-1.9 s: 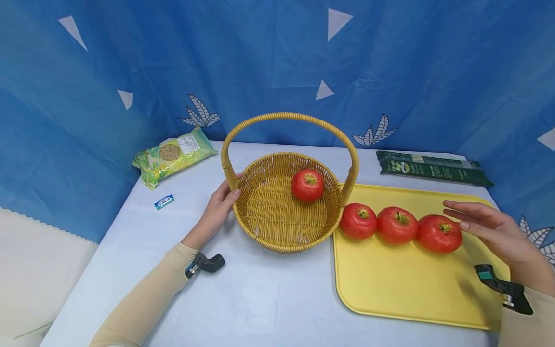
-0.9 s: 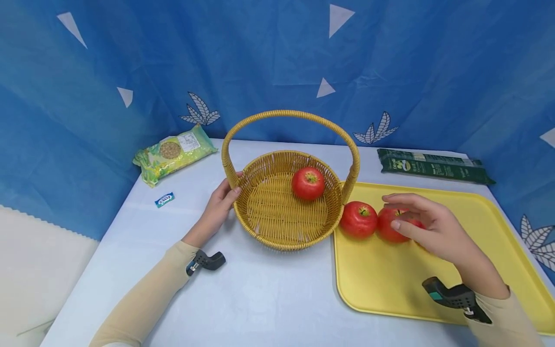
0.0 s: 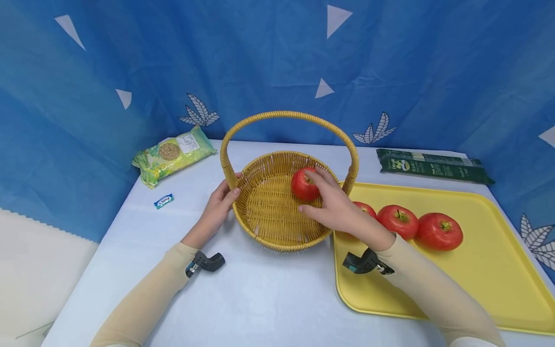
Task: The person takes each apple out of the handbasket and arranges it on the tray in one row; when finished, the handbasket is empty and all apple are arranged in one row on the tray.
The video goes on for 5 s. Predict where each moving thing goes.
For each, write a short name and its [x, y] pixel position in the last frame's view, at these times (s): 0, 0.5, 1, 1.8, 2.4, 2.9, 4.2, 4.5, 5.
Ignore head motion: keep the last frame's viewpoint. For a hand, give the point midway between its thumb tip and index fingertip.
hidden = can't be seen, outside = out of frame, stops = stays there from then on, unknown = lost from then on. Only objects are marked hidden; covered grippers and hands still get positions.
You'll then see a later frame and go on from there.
red apple: [305, 184] [305, 184] [299, 193] [289, 201] [281, 211] [280, 213] [281, 213] [281, 217] [279, 220]
right hand: [302, 190] [297, 183] [293, 191] [289, 207] [284, 216] [282, 217] [291, 220] [288, 224] [285, 228]

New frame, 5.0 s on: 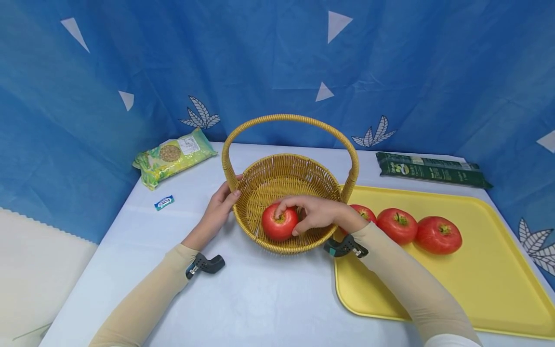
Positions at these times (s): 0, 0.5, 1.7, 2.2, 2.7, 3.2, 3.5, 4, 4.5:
red apple: [279, 222] [280, 222] [297, 213] [329, 219] [368, 225] [430, 218] [463, 219] [486, 224] [486, 234]
right hand: [285, 230] [284, 230] [298, 218] [331, 226] [372, 232] [435, 220] [470, 218] [495, 222] [493, 230]

